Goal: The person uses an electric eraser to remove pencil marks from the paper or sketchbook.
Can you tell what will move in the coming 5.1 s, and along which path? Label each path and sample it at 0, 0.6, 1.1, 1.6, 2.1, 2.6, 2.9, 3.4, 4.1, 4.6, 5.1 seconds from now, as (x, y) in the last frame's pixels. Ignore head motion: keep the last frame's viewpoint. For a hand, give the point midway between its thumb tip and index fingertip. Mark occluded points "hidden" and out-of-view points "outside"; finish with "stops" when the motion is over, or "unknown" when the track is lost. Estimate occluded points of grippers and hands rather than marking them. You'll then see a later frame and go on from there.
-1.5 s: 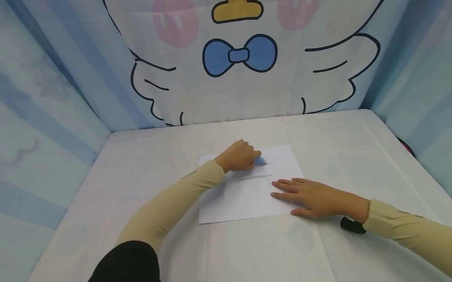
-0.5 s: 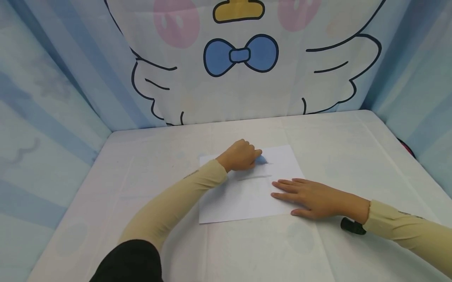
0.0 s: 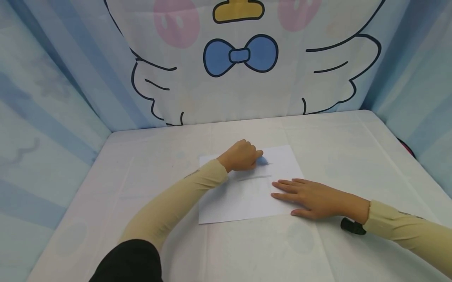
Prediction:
blue electric eraser: (262, 161) (261, 160) (264, 162) (263, 161) (264, 160) (265, 160) (265, 160) (265, 159) (265, 157) (246, 155) (227, 172)
left hand: (254, 157) (254, 157) (255, 158) (256, 158) (256, 158) (258, 158) (259, 157) (259, 158) (258, 154) (242, 155) (223, 172)

